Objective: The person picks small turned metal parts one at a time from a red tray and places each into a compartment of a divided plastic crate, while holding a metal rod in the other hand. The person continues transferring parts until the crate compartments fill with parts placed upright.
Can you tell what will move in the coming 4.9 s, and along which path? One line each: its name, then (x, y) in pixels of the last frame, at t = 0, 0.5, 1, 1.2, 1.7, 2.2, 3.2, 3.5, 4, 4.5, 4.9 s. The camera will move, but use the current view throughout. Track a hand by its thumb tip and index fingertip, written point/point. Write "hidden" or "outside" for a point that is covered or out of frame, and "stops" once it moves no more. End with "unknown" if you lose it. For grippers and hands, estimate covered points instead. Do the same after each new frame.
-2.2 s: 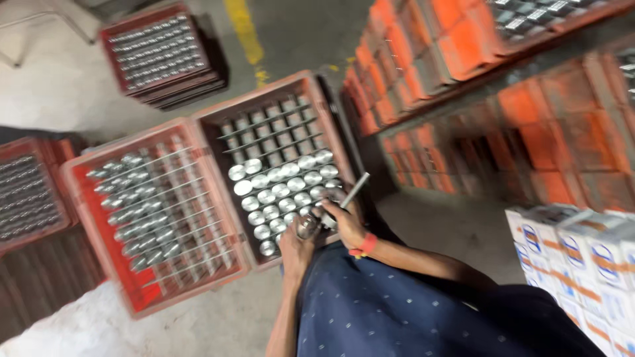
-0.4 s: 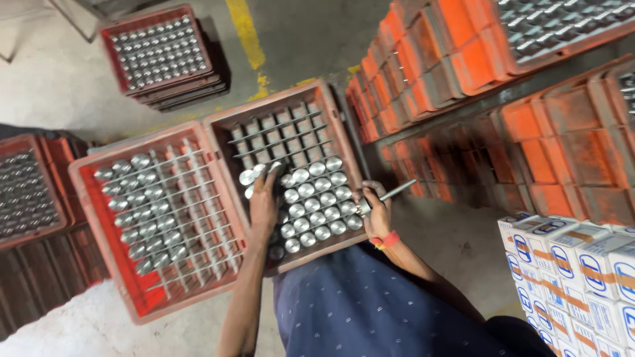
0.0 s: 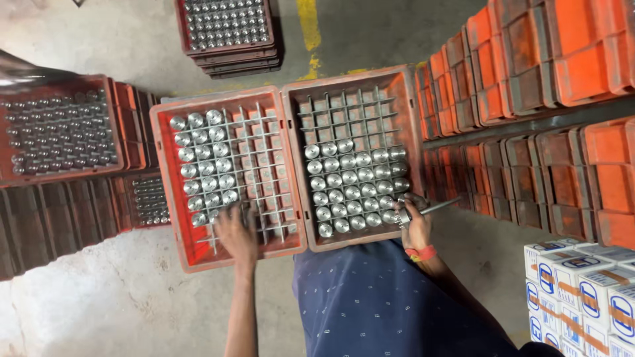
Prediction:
metal rod gauge with round head: (425, 211) (401, 203) (411, 201) (411, 200) (414, 200) (413, 206) (405, 212) (416, 220) (398, 204) (396, 197) (393, 205)
turned steel cylinder: hidden (241, 145) (241, 145) (241, 145) (241, 145) (241, 145) (243, 140) (239, 163) (320, 231) (351, 228) (364, 235)
left hand: (255, 211)/(245, 202) (244, 213)/(225, 206) (242, 212)/(222, 205) (243, 212)/(222, 205) (242, 212)/(222, 204) (247, 193)/(227, 178) (256, 143)/(245, 124) (257, 170)/(238, 153) (338, 237)/(337, 221) (361, 233)/(354, 224) (376, 249)/(373, 241)
right hand: (405, 202)/(405, 196) (382, 198)/(381, 193) (391, 194)/(388, 189) (393, 193)/(390, 188) (394, 193)/(392, 187) (395, 197)/(393, 191) (386, 204)/(385, 199) (396, 210)/(395, 205) (379, 203)/(377, 200) (374, 194)/(372, 189) (368, 207)/(364, 203)

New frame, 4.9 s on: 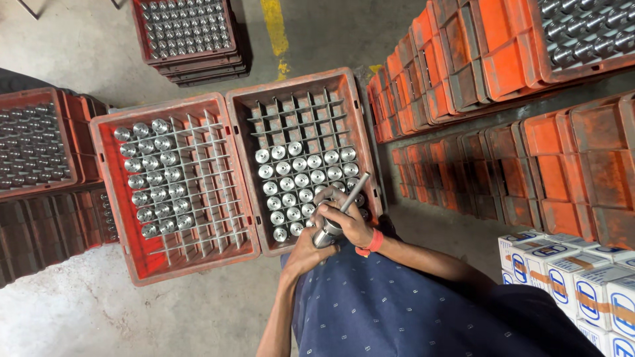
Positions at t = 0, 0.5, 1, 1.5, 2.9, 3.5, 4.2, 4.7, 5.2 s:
metal rod gauge with round head: (346, 205) (366, 182) (381, 195) (363, 199) (342, 201) (347, 219) (358, 218) (353, 196) (393, 177)
turned steel cylinder: (324, 236) (324, 227) (261, 220) (246, 229) outside hidden hidden hidden hidden
turned steel cylinder: (185, 221) (185, 221) (185, 221) (185, 221) (185, 221) (185, 221) (176, 241) (329, 224) (316, 186)
left hand: (336, 249)/(334, 241) (332, 240)/(327, 232) (281, 218)/(276, 220) (267, 223)/(259, 230) outside (174, 219)/(152, 213) (205, 235)/(183, 225) (337, 229)/(328, 214) (327, 192)/(309, 176)
right hand: (321, 209)/(318, 205) (347, 178)/(345, 171) (364, 189)/(362, 183) (344, 198)/(341, 192) (324, 194)/(319, 188) (351, 199)/(340, 200) (340, 211)/(333, 210) (334, 194)/(334, 189) (372, 170)/(372, 164)

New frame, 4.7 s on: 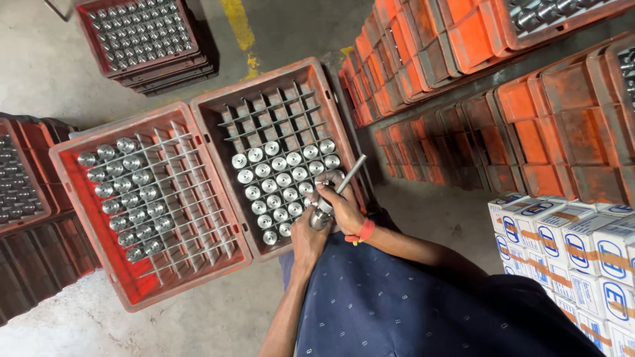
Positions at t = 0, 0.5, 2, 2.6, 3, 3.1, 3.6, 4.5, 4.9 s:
metal rod gauge with round head: (339, 187) (377, 162) (313, 199) (354, 187) (410, 172) (409, 175) (369, 199) (321, 196) (339, 200)
turned steel cylinder: (319, 219) (300, 183) (287, 142) stops
turned steel cylinder: (153, 247) (153, 247) (243, 223) (331, 214) (300, 140) stops
turned steel cylinder: (135, 254) (135, 254) (135, 254) (135, 254) (135, 254) (135, 254) (135, 254) (290, 229) (324, 221)
left hand: (328, 222)/(317, 208) (313, 187)/(293, 172) (260, 219)/(255, 220) (341, 221)/(323, 201) (292, 171)/(299, 138) (289, 168)/(293, 142) (155, 254)/(125, 246) (301, 227)/(288, 219) (336, 224)/(321, 209)
right hand: (319, 188)/(319, 183) (355, 158)/(354, 152) (295, 200)/(292, 195) (338, 180)/(336, 175) (392, 163)/(391, 157) (392, 166)/(390, 161) (375, 176)/(362, 193) (303, 191)/(297, 205) (322, 197)/(317, 210)

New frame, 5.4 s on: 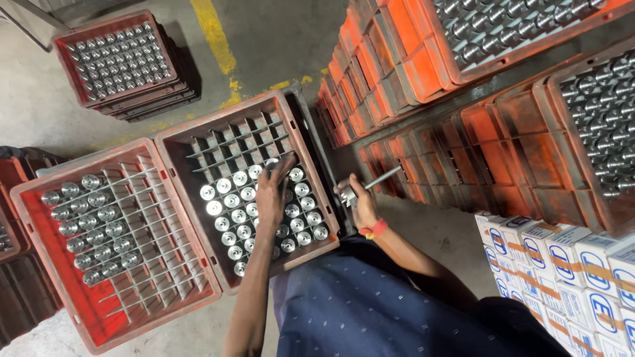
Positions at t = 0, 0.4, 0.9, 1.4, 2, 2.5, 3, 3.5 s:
metal rod gauge with round head: (368, 185) (357, 209) (320, 226) (294, 229) (313, 218) (349, 199) (347, 214) (325, 224)
turned steel cylinder: (130, 260) (130, 260) (130, 260) (221, 250) (295, 248) (205, 174) (212, 171) (212, 171)
turned steel cylinder: (111, 268) (111, 268) (111, 268) (111, 268) (111, 268) (111, 268) (111, 268) (104, 307)
left hand: (287, 180)/(280, 161) (217, 242)/(207, 229) (156, 253)/(132, 246) (240, 244)/(234, 245) (308, 254)/(295, 243) (201, 190)/(204, 165) (135, 259)/(108, 255) (141, 282)/(115, 278)
right hand: (352, 176)/(342, 186) (363, 194)/(352, 200) (308, 220)/(302, 234) (277, 225)/(271, 236) (297, 213)/(294, 228) (334, 190)/(327, 199) (330, 205)/(324, 210) (306, 218)/(301, 227)

